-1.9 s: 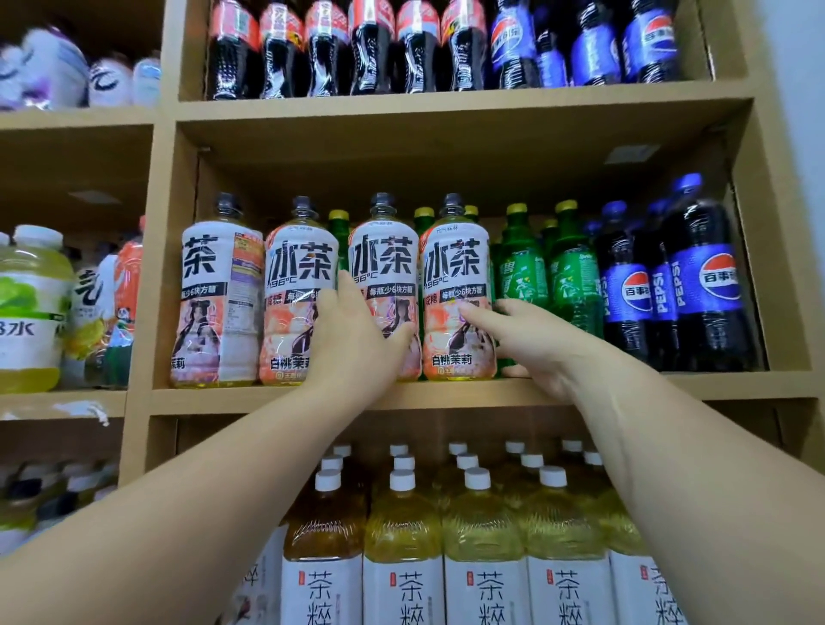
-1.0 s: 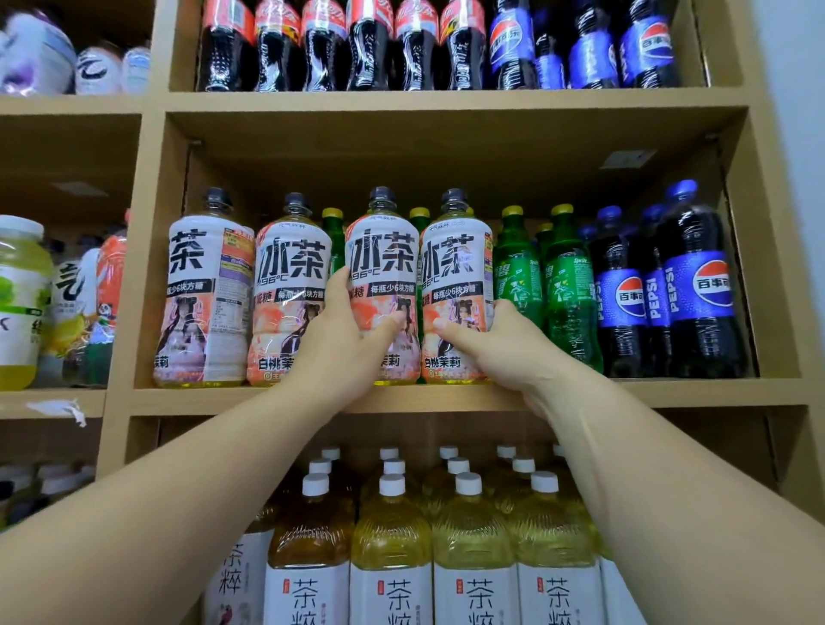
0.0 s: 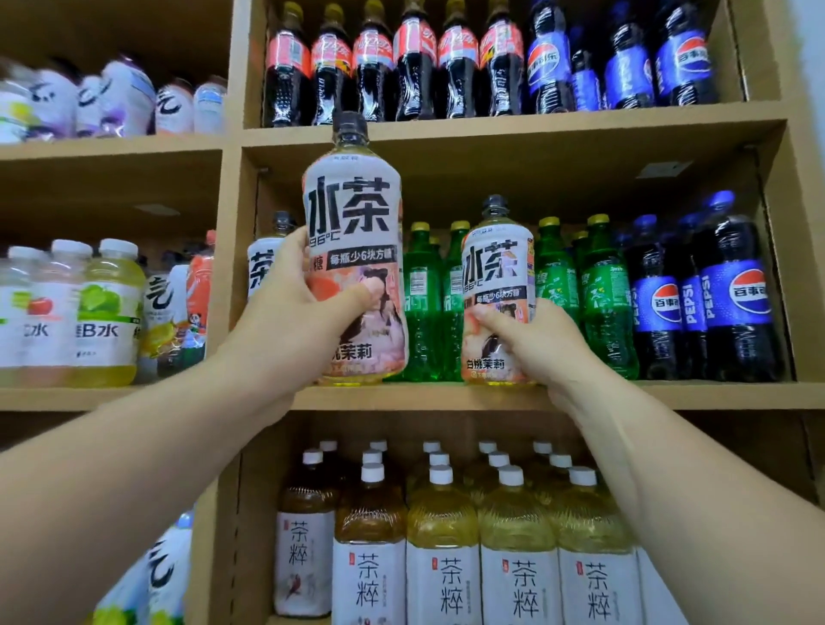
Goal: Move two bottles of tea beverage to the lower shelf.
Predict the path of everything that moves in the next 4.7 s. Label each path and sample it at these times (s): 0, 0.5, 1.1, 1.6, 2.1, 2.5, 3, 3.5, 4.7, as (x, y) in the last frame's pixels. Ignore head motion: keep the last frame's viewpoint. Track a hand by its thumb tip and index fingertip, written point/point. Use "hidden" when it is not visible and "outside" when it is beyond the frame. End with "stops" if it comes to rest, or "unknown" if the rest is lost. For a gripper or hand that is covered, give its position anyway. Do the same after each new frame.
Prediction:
peach iced tea bottle with black cap: (353, 258) (46, 396) outside outside outside outside outside outside outside
peach iced tea bottle with black cap: (498, 296) (335, 334) outside outside outside outside outside outside outside
left hand: (373, 277)/(337, 225) (54, 438)/(42, 353) outside outside outside outside outside outside outside
right hand: (470, 309)/(481, 316) (305, 354)/(316, 360) outside outside outside outside outside outside outside

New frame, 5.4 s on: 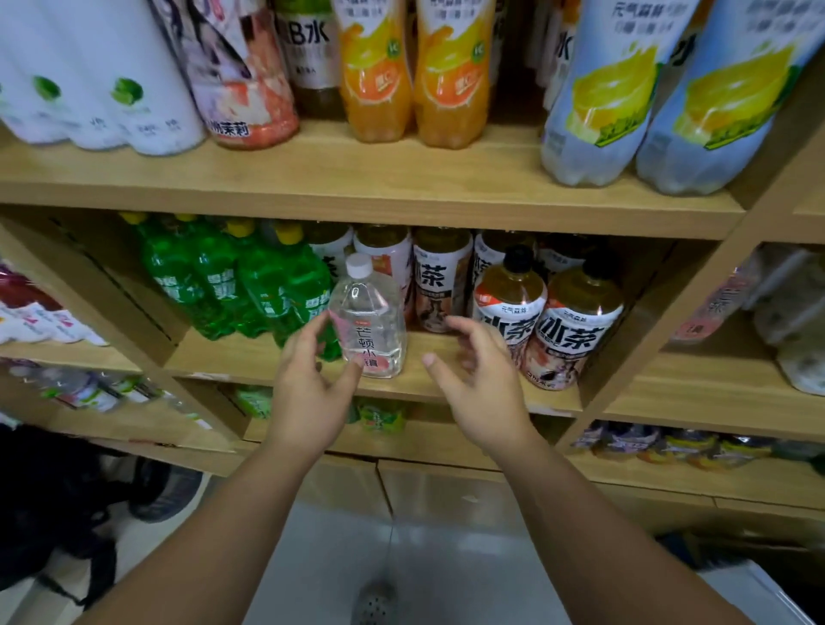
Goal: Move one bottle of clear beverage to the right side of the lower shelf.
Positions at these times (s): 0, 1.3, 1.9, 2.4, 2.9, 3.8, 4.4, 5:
clear bottle with pink label: (367, 318) (396, 368) (699, 509) (823, 481) (782, 362) (734, 330) (725, 331) (725, 331)
left hand: (359, 357)/(322, 311) (380, 379)/(380, 321) (680, 530)/(673, 444) (801, 497)/(797, 420) (764, 376)/(754, 320) (733, 338)/(702, 291) (702, 453)/(655, 392) (412, 486)/(366, 435)
right hand: (425, 353)/(442, 317) (405, 381)/(431, 321) (710, 530)/(739, 446) outside (793, 371)/(804, 313) (748, 354)/(779, 292) (765, 414)/(775, 363) (495, 445)/(498, 402)

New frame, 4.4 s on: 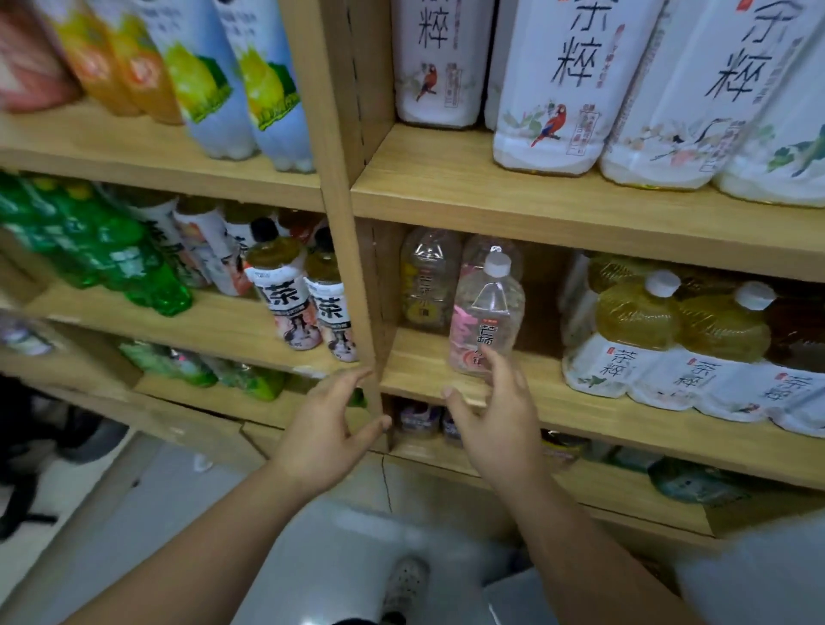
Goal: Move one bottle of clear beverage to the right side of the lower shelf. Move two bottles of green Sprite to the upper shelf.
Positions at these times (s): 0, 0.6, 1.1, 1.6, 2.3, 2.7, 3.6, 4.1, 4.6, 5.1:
green Sprite bottle with yellow cap: (113, 251) (113, 251) (113, 251) (113, 251) (110, 261) (99, 262) (102, 352) (242, 462) hidden hidden
green Sprite bottle with yellow cap: (135, 255) (135, 255) (135, 255) (135, 255) (147, 266) (135, 267) (131, 374) (320, 607) hidden hidden
left hand: (388, 417)/(372, 362) (131, 419)/(111, 374) (42, 351)/(37, 311) (84, 279)/(65, 244) (100, 273)/(93, 261) (86, 275)/(95, 254) (81, 388)/(97, 322) (224, 535)/(218, 413) unknown
right hand: (448, 388)/(478, 345) (210, 391)/(239, 359) (104, 331)/(140, 310) (117, 282)/(170, 262) (118, 284)/(156, 276) (115, 296)/(145, 267) (113, 401)/(162, 365) outside/(397, 546) unknown

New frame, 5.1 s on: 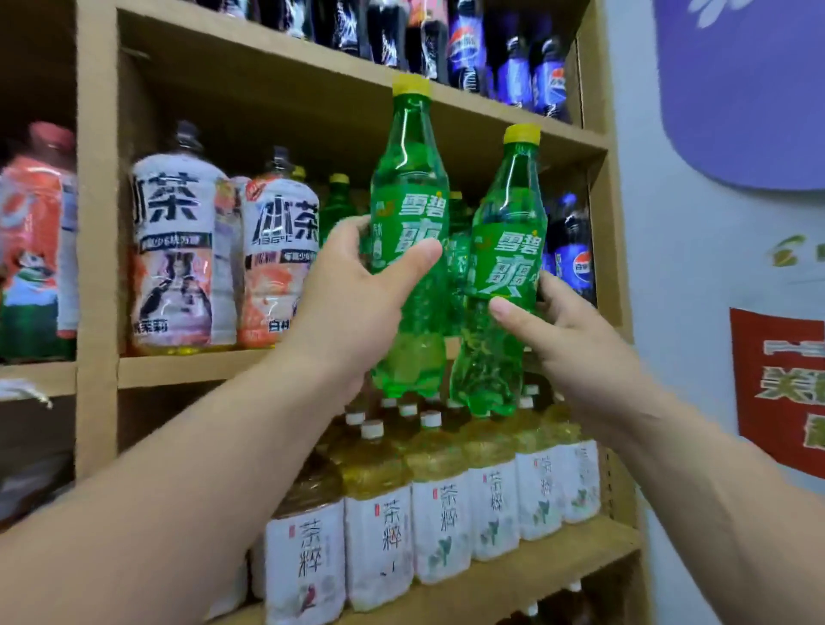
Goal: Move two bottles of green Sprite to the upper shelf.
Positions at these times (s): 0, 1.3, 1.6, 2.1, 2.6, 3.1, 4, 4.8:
green Sprite bottle with yellow cap: (410, 242) (437, 255) (430, 258) stops
green Sprite bottle with yellow cap: (503, 273) (481, 257) stops
left hand: (427, 243)/(404, 226) (461, 299)/(418, 238) (450, 302)/(407, 248) (451, 289)/(405, 241) outside unknown
right hand: (487, 293)/(504, 256) (484, 292)/(490, 263) (478, 290)/(488, 263) (486, 281)/(503, 257) (315, 550)/(316, 518) outside outside unknown

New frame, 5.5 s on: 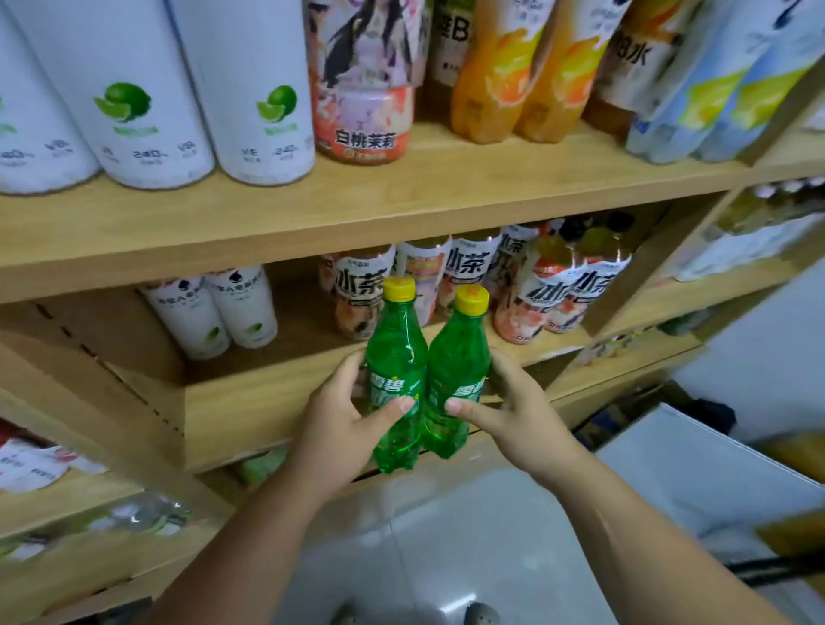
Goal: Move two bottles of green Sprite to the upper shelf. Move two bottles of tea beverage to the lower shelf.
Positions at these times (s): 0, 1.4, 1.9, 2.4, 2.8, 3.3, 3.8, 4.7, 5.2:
green Sprite bottle with yellow cap: (396, 376) outside outside outside outside outside outside outside outside
green Sprite bottle with yellow cap: (455, 374) outside outside outside outside outside outside outside outside
left hand: (408, 398)/(394, 356) outside outside outside outside outside outside outside outside
right hand: (448, 402)/(456, 355) outside outside outside outside outside outside outside outside

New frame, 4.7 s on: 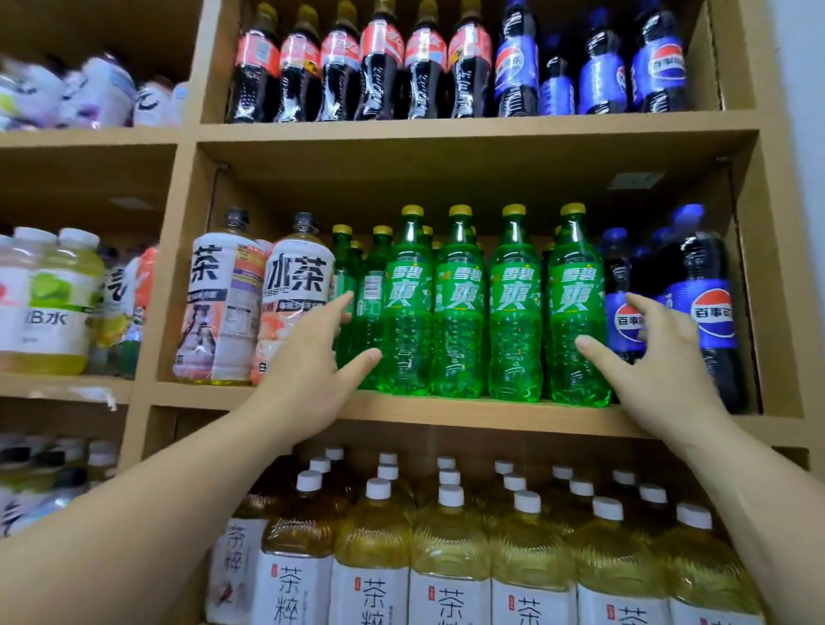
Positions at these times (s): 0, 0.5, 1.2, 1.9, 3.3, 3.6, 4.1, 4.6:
peach iced tea bottle with black cap: (223, 303) (223, 303) (212, 293) (222, 287) outside outside outside outside
peach iced tea bottle with black cap: (295, 303) (295, 303) (289, 302) (298, 301) (147, 421) outside outside outside
left hand: (376, 348)/(348, 285) (204, 342)/(174, 304) (231, 336)/(196, 284) (239, 332)/(182, 271) outside outside outside outside
right hand: (580, 343)/(626, 298) (271, 307)/(316, 277) (270, 337)/(298, 317) (266, 333)/(319, 307) (91, 488)/(183, 428) outside outside outside

